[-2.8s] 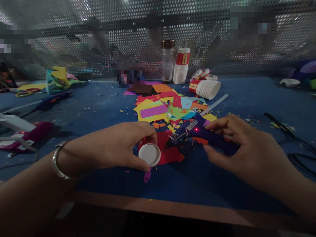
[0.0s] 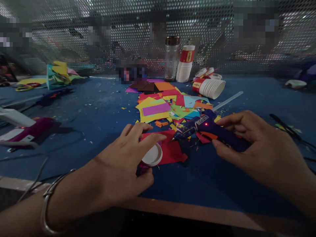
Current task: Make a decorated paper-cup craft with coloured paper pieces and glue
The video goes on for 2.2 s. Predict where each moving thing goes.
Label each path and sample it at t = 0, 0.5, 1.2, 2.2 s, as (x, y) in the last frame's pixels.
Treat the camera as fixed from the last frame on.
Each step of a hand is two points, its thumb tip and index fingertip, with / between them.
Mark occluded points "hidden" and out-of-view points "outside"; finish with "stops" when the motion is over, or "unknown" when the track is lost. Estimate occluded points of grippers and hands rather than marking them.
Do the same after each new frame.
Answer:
blue hot glue gun: (207, 125) (206, 128) (202, 128) (207, 132)
left hand: (144, 163)/(164, 138) (151, 161)/(164, 140) (160, 160)/(160, 148) (159, 161)/(158, 150)
right hand: (216, 140)/(221, 129) (213, 141)/(216, 130) (209, 142)/(211, 131) (217, 146)/(217, 135)

